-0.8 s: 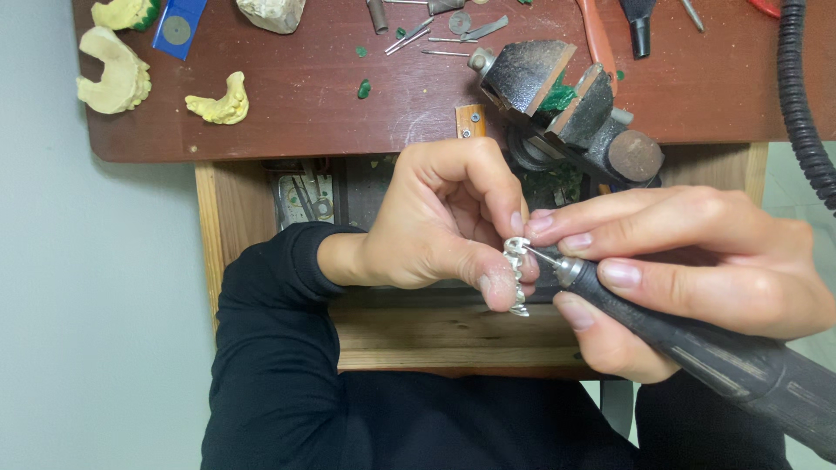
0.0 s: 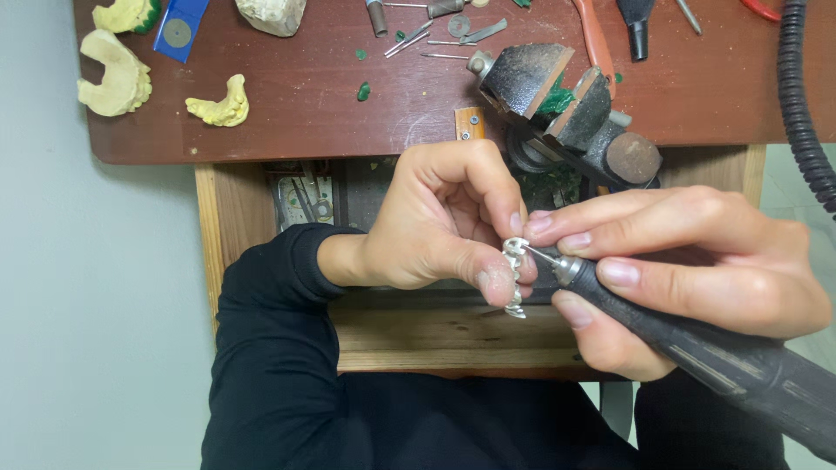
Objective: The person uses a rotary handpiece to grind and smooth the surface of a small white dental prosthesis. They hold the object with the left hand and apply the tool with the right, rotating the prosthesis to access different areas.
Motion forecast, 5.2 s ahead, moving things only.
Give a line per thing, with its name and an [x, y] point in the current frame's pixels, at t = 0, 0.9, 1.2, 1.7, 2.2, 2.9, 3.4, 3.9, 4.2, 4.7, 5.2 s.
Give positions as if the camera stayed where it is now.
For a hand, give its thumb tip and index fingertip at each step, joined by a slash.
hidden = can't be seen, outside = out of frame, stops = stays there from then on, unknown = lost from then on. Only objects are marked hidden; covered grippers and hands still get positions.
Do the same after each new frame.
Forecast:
small silvery-white dental prosthesis: [515, 277] [511, 281] [512, 282] [512, 284] [511, 284] [504, 288] [505, 287] [523, 292] [518, 280] [514, 275] [510, 280]
black rotary handpiece: [699, 341] [702, 321] [700, 324] [701, 327] [702, 327] [707, 281] [706, 283] [731, 295] [728, 332] [706, 338] [688, 367]
left hand: [502, 293]/[506, 229] [498, 295]/[505, 230] [501, 290]/[508, 229] [504, 292]/[507, 232] [503, 286]/[506, 232] [498, 275]/[509, 231] [507, 275]/[508, 232] [509, 294]/[518, 245] [495, 316]/[513, 244] [498, 314]/[502, 234] [495, 323]/[491, 263]
right hand: [564, 296]/[615, 273] [578, 293]/[616, 262] [573, 295]/[608, 264] [571, 300]/[611, 267] [575, 296]/[615, 266] [597, 277]/[622, 241] [594, 280]/[622, 241] [636, 293]/[664, 260] [615, 309]/[653, 288] [588, 315]/[630, 286] [567, 332]/[621, 309]

